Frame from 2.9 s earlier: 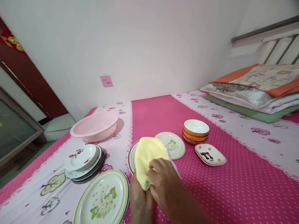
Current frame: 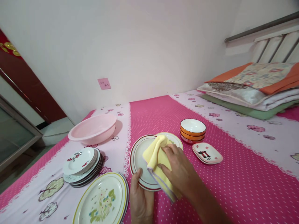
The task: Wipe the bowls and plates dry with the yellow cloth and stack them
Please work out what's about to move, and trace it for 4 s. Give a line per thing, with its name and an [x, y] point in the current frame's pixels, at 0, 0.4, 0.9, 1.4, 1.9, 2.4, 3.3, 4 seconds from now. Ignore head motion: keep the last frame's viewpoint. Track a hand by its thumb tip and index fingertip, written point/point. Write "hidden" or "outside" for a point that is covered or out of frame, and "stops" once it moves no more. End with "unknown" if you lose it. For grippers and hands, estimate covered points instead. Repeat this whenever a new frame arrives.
white plate with red rim and red emblem: [150, 162] [145, 161] [171, 183] [155, 167] [165, 180] [159, 176] [150, 171] [153, 170]
yellow cloth: [161, 164] [155, 180] [167, 161] [171, 161] [172, 168] [182, 188] [170, 174] [173, 171]
left hand: [142, 168]/[144, 160] [131, 169]/[140, 161] [150, 165]/[154, 156] [138, 166]/[145, 157] [147, 164]/[155, 159] unknown
right hand: [162, 163]/[160, 151] [149, 185]/[139, 172] [156, 161]/[147, 147] [170, 149]/[167, 141] [170, 150]/[168, 141] [157, 169]/[155, 160] [164, 149]/[162, 146] [168, 153]/[165, 147]

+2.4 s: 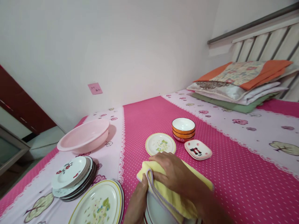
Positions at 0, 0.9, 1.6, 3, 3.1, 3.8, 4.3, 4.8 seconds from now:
white plate with red rim and red emblem: [153, 179] [145, 174] [146, 174] [142, 174] [140, 172] [147, 182] [131, 169] [152, 183]
yellow cloth: [174, 188] [163, 175] [165, 172] [159, 168] [156, 167] [162, 172] [157, 176] [161, 166]
right hand: [150, 172]/[148, 163] [155, 151]/[155, 148] [159, 155]/[157, 149] [157, 150]/[154, 146] [157, 148]/[154, 145] [157, 152]/[153, 149] [153, 155]/[149, 153] [158, 154]/[159, 142]

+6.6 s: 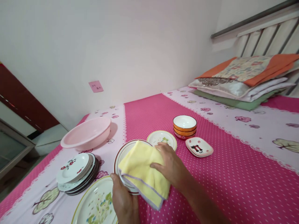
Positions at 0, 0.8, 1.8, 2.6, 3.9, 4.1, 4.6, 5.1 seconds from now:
white plate with red rim and red emblem: [135, 167] [145, 163] [157, 142] [159, 143] [162, 141] stops
yellow cloth: [145, 171] [204, 135] [212, 134] [212, 134] [193, 141] [174, 164] [168, 184] [165, 182]
left hand: [115, 173]/[125, 165] [135, 170]/[134, 164] [153, 148]/[153, 144] [153, 148]/[153, 148] [157, 168]/[156, 173] [152, 192]/[151, 184] [146, 193]/[148, 183] [146, 192]/[150, 190]
right hand: [153, 166]/[152, 152] [218, 127]/[213, 124] [230, 124]/[216, 120] [228, 124]/[215, 121] [202, 128]/[195, 123] [175, 148]/[168, 142] [164, 171]/[163, 160] [174, 194]/[172, 184]

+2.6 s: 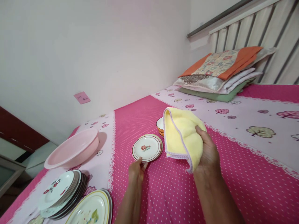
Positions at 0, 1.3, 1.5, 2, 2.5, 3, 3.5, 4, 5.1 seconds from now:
yellow cloth: [184, 136] [164, 147] [148, 173] [150, 192] [149, 190] [144, 193] [150, 186] [147, 186] [154, 189]
left hand: [140, 154]/[141, 155] [141, 176]/[141, 182] [139, 202]/[138, 194] [134, 204]/[136, 193] [133, 203]/[138, 200] [134, 204]/[137, 193] [132, 205]/[135, 199] [128, 196]/[131, 189] unknown
right hand: [194, 125]/[187, 122] [169, 135]/[168, 128] [147, 157]/[146, 150] [145, 179]/[145, 168] [157, 201]/[156, 191] [147, 183]/[147, 179] [152, 199]/[151, 200] [150, 165]/[147, 161] [183, 174]/[183, 175]

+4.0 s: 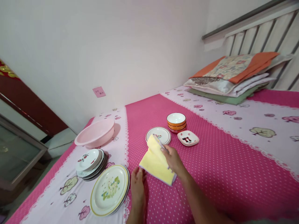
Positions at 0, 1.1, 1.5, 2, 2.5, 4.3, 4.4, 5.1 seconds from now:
yellow cloth: [157, 162] [162, 166] [162, 166] [163, 168] [164, 165] [160, 173] stops
right hand: [161, 147]/[158, 145] [187, 157]/[187, 158] [186, 159]/[187, 160] [195, 162]/[192, 163] [184, 163]/[185, 160] [163, 155]/[161, 152] [164, 154]/[163, 152] [156, 162]/[149, 156]

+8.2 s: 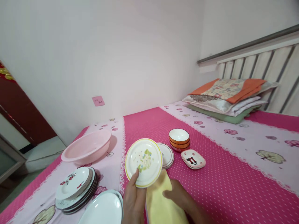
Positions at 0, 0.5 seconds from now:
yellow cloth: [163, 199] [173, 188]
large yellow-rimmed floral plate: [143, 162] [138, 173]
left hand: [139, 170]/[137, 161] [133, 182]/[133, 170]
right hand: [165, 195]/[157, 186] [170, 184]/[167, 180]

